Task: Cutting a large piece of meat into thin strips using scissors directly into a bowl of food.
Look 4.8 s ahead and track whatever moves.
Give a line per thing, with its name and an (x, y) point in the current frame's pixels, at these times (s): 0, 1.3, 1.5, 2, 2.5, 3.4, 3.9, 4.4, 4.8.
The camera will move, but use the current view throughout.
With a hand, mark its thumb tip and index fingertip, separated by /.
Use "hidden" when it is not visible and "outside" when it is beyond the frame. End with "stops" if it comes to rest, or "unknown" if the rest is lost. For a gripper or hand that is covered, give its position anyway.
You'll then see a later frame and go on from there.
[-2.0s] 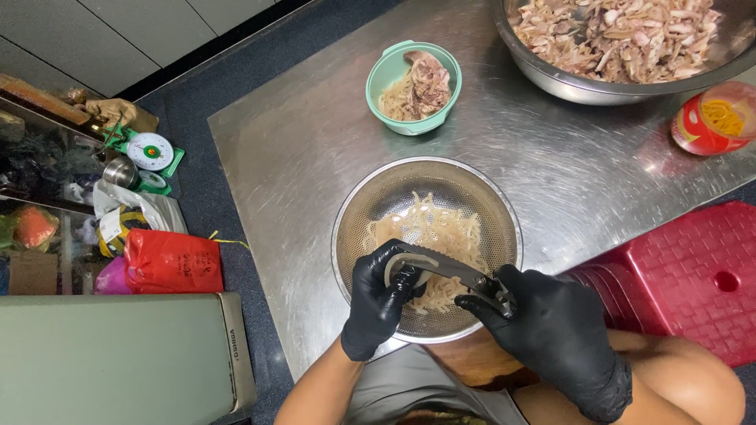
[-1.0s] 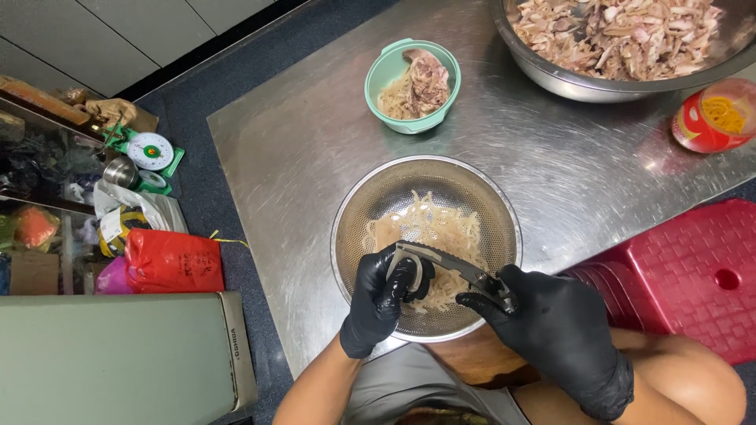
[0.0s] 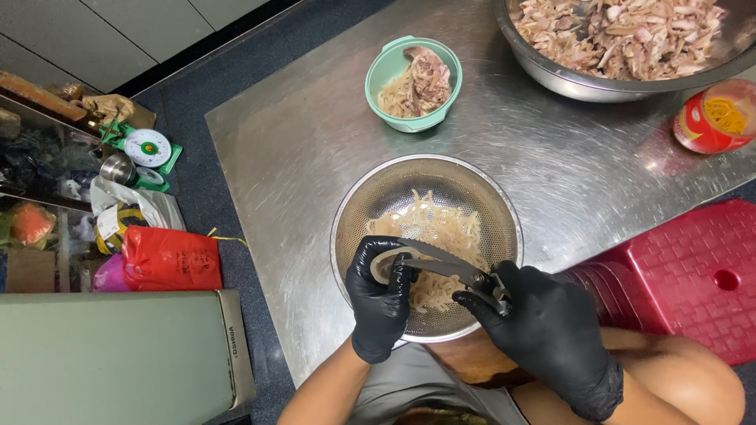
folded piece of pale meat skin: (390, 260) (409, 267) (406, 267) (407, 269) (389, 262) (395, 258) (407, 268) (411, 271) (383, 261)
left hand: (403, 253)/(406, 251) (412, 270)/(425, 296) (407, 269)/(410, 301) (416, 273)/(412, 306) (407, 258)/(412, 252) (406, 256)/(414, 282) (418, 271)/(410, 303) (426, 277)/(433, 298) (402, 260)/(405, 255)

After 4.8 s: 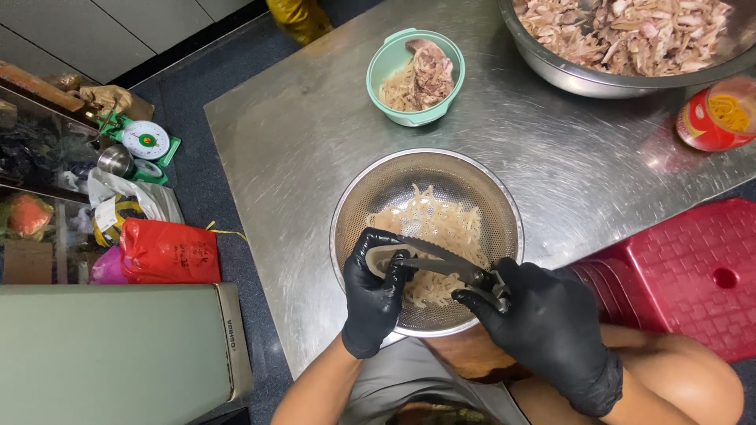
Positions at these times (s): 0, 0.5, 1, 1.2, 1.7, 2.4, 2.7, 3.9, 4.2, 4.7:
folded piece of pale meat skin: (384, 255) (383, 252) (396, 259) (398, 258) (409, 266) (385, 257) (388, 253) (416, 268) (388, 256) (389, 254)
left hand: (403, 254)/(406, 249) (406, 251)/(406, 258) (407, 260)/(422, 271) (410, 257)/(417, 282) (421, 270)/(412, 299) (403, 257)/(410, 254) (405, 255)/(413, 252) (430, 275)/(445, 274) (409, 260)/(414, 253) (408, 260)/(416, 250)

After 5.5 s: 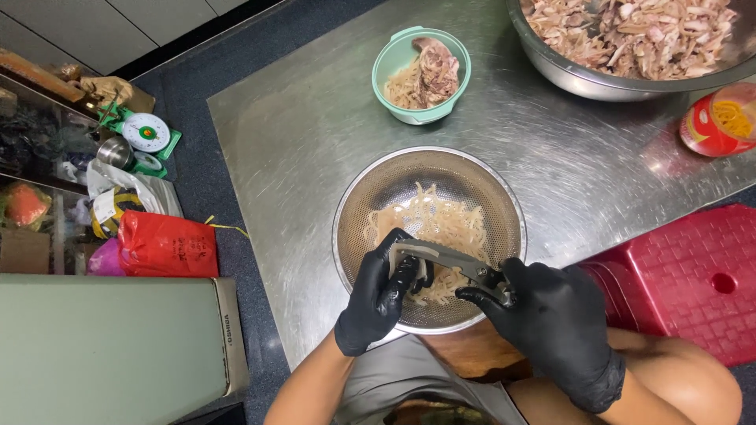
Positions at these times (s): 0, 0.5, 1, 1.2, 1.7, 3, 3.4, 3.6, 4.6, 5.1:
metal kitchen scissors: (475, 269) (473, 274) (483, 259) (491, 249) (479, 282) (475, 285) (476, 276) (478, 273) (477, 279) (477, 282)
folded piece of pale meat skin: (403, 253) (416, 263) (398, 244) (370, 230) (394, 270) (391, 266) (403, 262) (409, 262) (404, 265) (406, 268)
left hand: (410, 262)/(419, 235) (427, 266)/(444, 277) (407, 241)/(417, 245) (380, 231)/(384, 213) (418, 265)/(415, 264) (392, 260)/(406, 260) (413, 256)/(419, 251) (418, 260)/(417, 254) (403, 256)/(418, 260) (405, 258)/(423, 261)
right hand: (465, 292)/(508, 293) (468, 293)/(506, 292) (477, 280)/(517, 285) (488, 273)/(529, 280) (464, 294)/(508, 298) (467, 299)/(510, 303) (466, 291)/(503, 292) (465, 287)/(506, 290) (468, 295)/(511, 293) (469, 301)/(510, 303)

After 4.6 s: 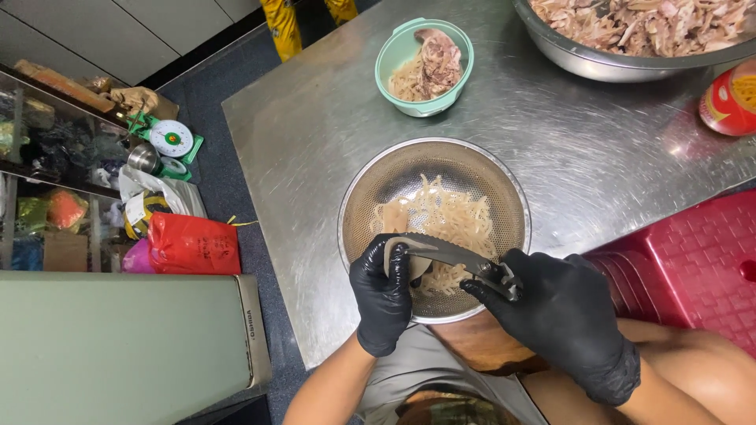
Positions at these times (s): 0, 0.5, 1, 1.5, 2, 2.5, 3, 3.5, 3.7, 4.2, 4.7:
folded piece of pale meat skin: (403, 253) (405, 255) (405, 258) (412, 261) (406, 259) (395, 261) (397, 257) (407, 263) (406, 263) (408, 265) (391, 264)
left hand: (401, 244)/(417, 247) (403, 246)/(422, 248) (407, 249)/(425, 266) (419, 255)/(433, 275) (422, 255)/(425, 262) (416, 254)/(418, 253) (406, 253)/(419, 251) (411, 261)/(432, 264) (412, 262)/(432, 272) (417, 267)/(430, 278) (413, 258)/(422, 257)

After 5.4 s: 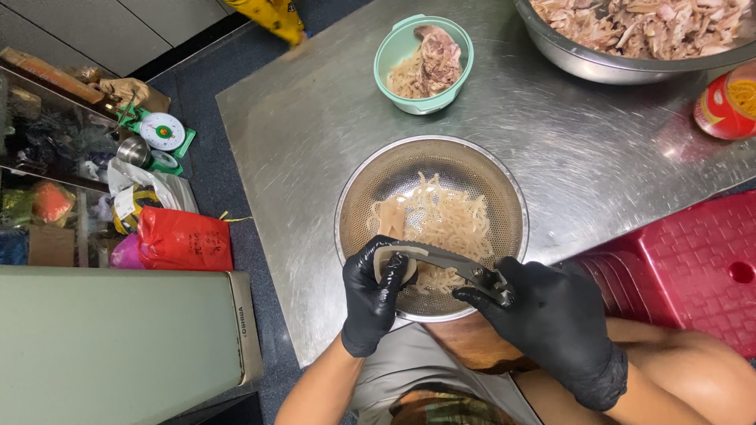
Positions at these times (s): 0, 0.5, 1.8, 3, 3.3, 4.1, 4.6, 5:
folded piece of pale meat skin: (391, 256) (403, 261) (392, 259) (415, 267) (386, 254) (392, 257) (403, 264) (413, 267)
left hand: (403, 254)/(415, 254) (408, 258)/(439, 262) (414, 255)/(422, 253) (427, 269)/(444, 285) (407, 251)/(409, 248) (407, 256)/(416, 257) (403, 263)/(423, 268) (413, 271)/(444, 277)

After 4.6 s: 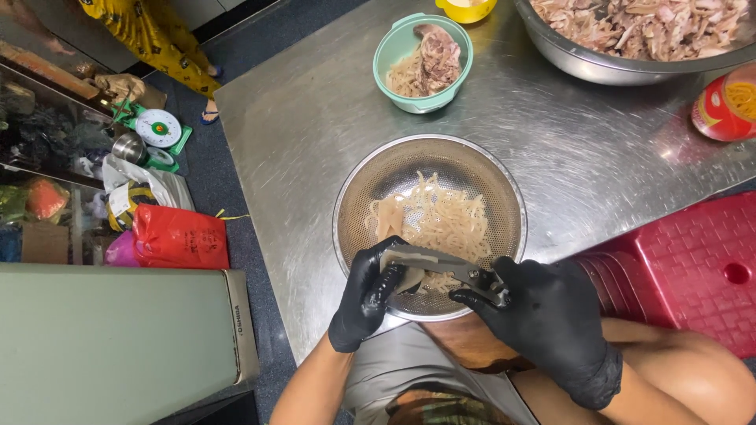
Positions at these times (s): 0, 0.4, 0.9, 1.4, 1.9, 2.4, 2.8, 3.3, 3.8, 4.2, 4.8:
folded piece of pale meat skin: (402, 263) (412, 266) (397, 259) (388, 256) (401, 261) (410, 267) (409, 265) (386, 259) (385, 257) stops
left hand: (402, 262)/(421, 267) (412, 271)/(442, 276) (412, 259)/(418, 257) (408, 260)/(412, 252) (425, 267)/(434, 257) (436, 278)/(446, 265) (433, 278)/(434, 293) (403, 259)/(412, 258) (401, 257)/(410, 259) (404, 260)/(417, 256) (402, 252)/(413, 251)

